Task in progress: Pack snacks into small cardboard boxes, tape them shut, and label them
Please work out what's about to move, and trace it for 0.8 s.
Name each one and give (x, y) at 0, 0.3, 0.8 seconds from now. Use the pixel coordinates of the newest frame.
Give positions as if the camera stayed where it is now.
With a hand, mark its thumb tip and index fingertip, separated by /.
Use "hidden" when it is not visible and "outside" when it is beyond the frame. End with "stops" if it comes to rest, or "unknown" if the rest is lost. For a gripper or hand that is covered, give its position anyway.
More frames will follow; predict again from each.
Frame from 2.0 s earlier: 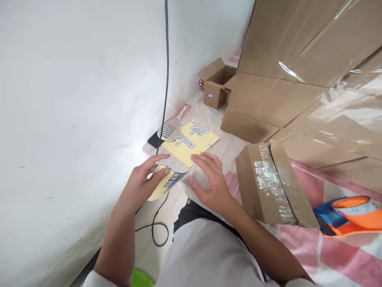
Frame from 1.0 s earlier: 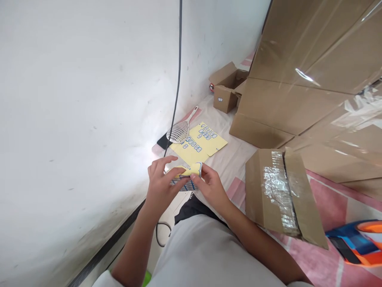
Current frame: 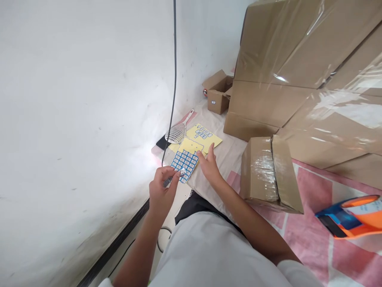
small label sticker: (182, 171) (197, 179) (266, 215)
left hand: (178, 173)/(174, 172) (194, 180)/(190, 175) (240, 203)/(241, 184)

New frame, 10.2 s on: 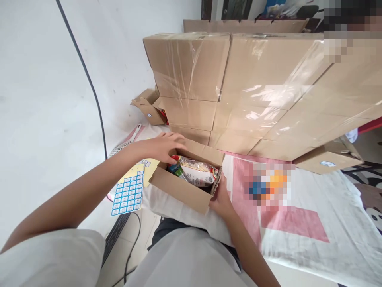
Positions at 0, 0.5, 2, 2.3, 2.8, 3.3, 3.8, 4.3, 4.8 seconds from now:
small taped cardboard box: (187, 175) (190, 175) (189, 177) (190, 176) (188, 178) (182, 187) (192, 179) (181, 188) (186, 180)
red and white snack bag: (198, 171) (199, 175) (191, 173) (192, 173) (190, 174) (190, 181) (195, 174) (187, 180) hidden
green and blue snack packet: (175, 170) hidden (172, 173) (172, 173) (170, 172) (165, 182) (174, 171) (168, 173) hidden
left hand: (179, 163)/(189, 153) (192, 186)/(203, 173) (166, 166)/(164, 159) (164, 167)/(163, 158) (166, 166)/(161, 148) (164, 175)/(157, 149) (162, 173)/(168, 157) (157, 191)/(159, 165) (164, 177)/(173, 176)

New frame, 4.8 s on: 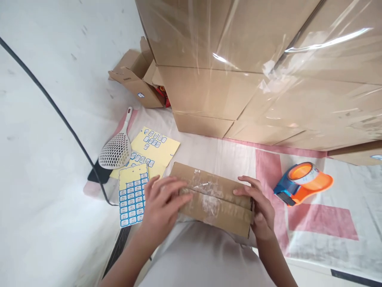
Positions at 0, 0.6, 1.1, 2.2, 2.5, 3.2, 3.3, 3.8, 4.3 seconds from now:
orange and blue tape dispenser: (302, 183) (302, 183) (302, 183) (318, 227) (323, 222) (373, 208) (381, 207) (322, 189) (319, 185)
strip of clear tape: hidden hidden hidden hidden (290, 236) (260, 245) (264, 247) (255, 250) (253, 248)
left hand: (178, 196)/(191, 195) (198, 216)/(207, 208) (201, 221)/(209, 211) (296, 241)/(285, 231) (296, 245)/(283, 243) (271, 245)/(260, 249) (271, 245)/(261, 248) (266, 249)/(255, 250) (267, 251)/(252, 249)
right hand: (255, 215)/(240, 190) (240, 211)/(224, 208) (244, 226)/(232, 212) (319, 243)/(312, 242) (333, 232)/(321, 233) unknown

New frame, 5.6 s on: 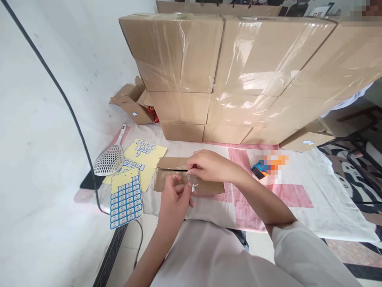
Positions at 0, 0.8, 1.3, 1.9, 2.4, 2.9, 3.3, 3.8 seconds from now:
strip of clear tape: (192, 180) (193, 174) (199, 174) (197, 176) (192, 172) (196, 174) (195, 176) (190, 170)
left hand: (192, 182)/(182, 182) (194, 182)/(191, 183) (190, 179)/(189, 180) (176, 175)/(196, 186) (197, 176)/(195, 184) (195, 175)/(192, 188) (195, 175)/(192, 188) (189, 178)/(180, 191)
right hand: (193, 167)/(196, 173) (195, 158)/(201, 165) (209, 156)/(213, 164) (198, 164)/(206, 173) (195, 171)/(201, 174) (195, 162)/(200, 167) (193, 163)/(198, 168) (192, 165)/(201, 146)

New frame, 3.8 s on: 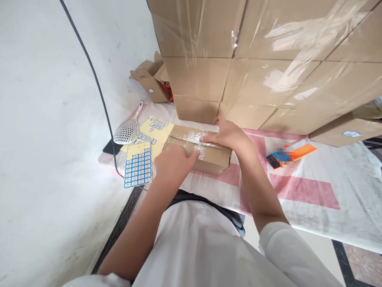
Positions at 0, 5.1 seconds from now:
left hand: (197, 151)/(186, 162) (167, 147)/(170, 145)

